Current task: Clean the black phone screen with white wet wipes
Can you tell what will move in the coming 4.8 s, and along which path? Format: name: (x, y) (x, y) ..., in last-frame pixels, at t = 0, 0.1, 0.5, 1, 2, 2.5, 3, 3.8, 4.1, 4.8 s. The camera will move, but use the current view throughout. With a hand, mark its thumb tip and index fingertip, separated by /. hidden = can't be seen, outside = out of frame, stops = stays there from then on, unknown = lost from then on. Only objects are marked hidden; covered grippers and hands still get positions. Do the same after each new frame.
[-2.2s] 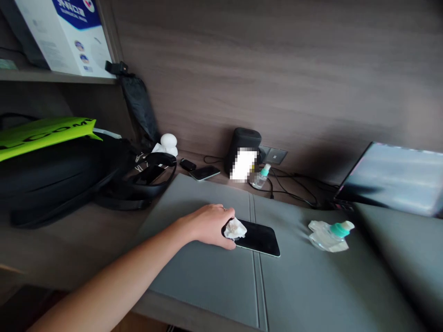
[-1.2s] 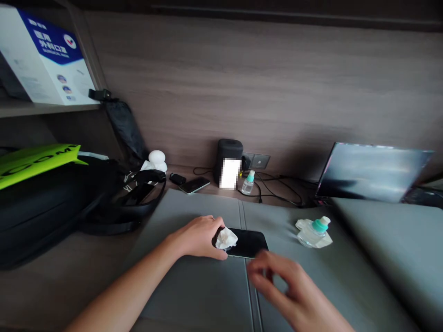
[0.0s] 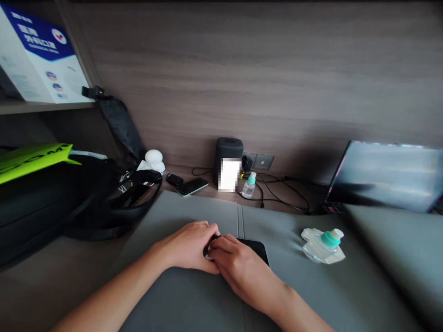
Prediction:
crumpled white wet wipe: (210, 253) (217, 250) (224, 252) (225, 245) (253, 250) (231, 244) (222, 243) (230, 250) (247, 253) (228, 250)
right hand: (220, 259)/(212, 264) (225, 259)/(211, 262) (230, 255)/(218, 262) (229, 246)/(227, 255) (258, 245)/(256, 256) (239, 243)/(235, 252) (225, 251)/(223, 254) (234, 245)/(232, 249) (246, 246)/(247, 256) (233, 244)/(237, 256)

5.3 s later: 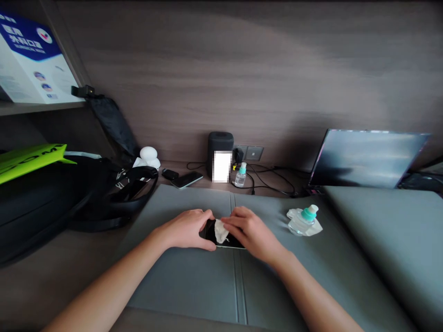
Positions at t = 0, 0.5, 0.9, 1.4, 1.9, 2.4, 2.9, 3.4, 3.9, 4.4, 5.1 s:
crumpled white wet wipe: (221, 231) (225, 229) (218, 228) (211, 229) (234, 230) (233, 229) (246, 232) (244, 233) (245, 233) (242, 229) (217, 232)
right hand: (225, 223)/(220, 224) (228, 233)/(225, 232) (220, 228)/(222, 234) (212, 227)/(218, 235) (233, 225)/(236, 234) (234, 228)/(236, 234) (246, 229)/(247, 235) (244, 229)/(243, 234) (243, 229)/(244, 234) (244, 231)/(241, 231) (217, 229)/(218, 235)

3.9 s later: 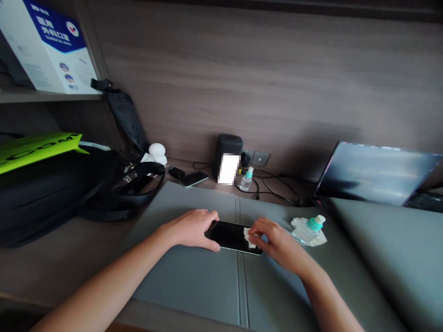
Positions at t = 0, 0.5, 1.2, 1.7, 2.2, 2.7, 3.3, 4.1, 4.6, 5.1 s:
crumpled white wet wipe: (249, 237) (247, 233) (222, 234) (216, 230) (246, 232) (217, 229) (249, 241) (224, 232) (244, 232) (239, 229)
right hand: (248, 233)/(249, 238) (249, 235)/(246, 236) (223, 231)/(222, 236) (219, 230)/(221, 235) (249, 232)/(248, 233) (218, 227)/(219, 233) (252, 241)/(251, 243) (225, 232)/(226, 237) (245, 231)/(245, 233) (241, 230)/(239, 230)

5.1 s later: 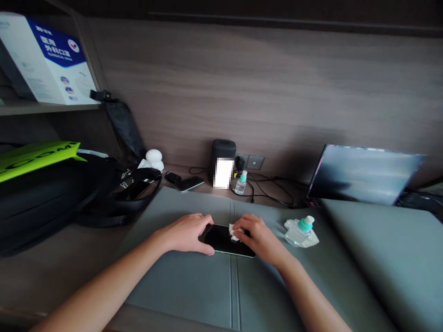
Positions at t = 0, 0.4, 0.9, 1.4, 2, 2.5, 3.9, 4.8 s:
crumpled white wet wipe: (234, 231) (234, 234) (207, 234) (211, 231) (224, 234) (222, 235) (228, 238) (234, 236)
right hand: (235, 232)/(234, 233) (234, 233)/(233, 235) (211, 234)/(213, 237) (213, 229)/(215, 234) (223, 231)/(226, 238) (223, 232)/(225, 239) (230, 233)/(234, 240) (236, 233)/(239, 240)

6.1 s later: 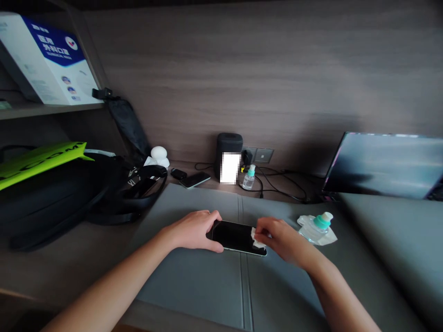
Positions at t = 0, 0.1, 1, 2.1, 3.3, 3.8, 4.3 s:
crumpled white wet wipe: (258, 239) (259, 242) (255, 240) (249, 241) (231, 237) (232, 231) (222, 236)
right hand: (255, 233)/(259, 240) (255, 236)/(259, 242) (255, 237)/(258, 243) (247, 235)/(251, 242) (231, 233)/(234, 238) (229, 228)/(232, 235) (221, 230)/(224, 236)

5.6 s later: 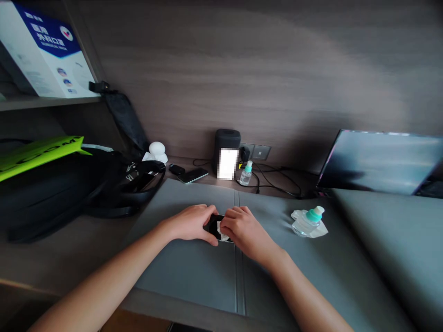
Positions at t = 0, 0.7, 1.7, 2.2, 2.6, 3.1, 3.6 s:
crumpled white wet wipe: (222, 231) (250, 234) (225, 231) (219, 223) (261, 216) stops
left hand: (217, 246)/(215, 220) (217, 245)/(216, 219) (219, 244)/(216, 219) (219, 244)/(212, 222) (219, 245)/(216, 219) (217, 204)/(218, 211) (220, 213)/(218, 214)
right hand: (221, 224)/(226, 231) (250, 229)/(250, 235) (225, 223)/(228, 230) (216, 222)/(219, 228) (256, 207)/(256, 210) (206, 240)/(209, 218) (210, 237)/(211, 219)

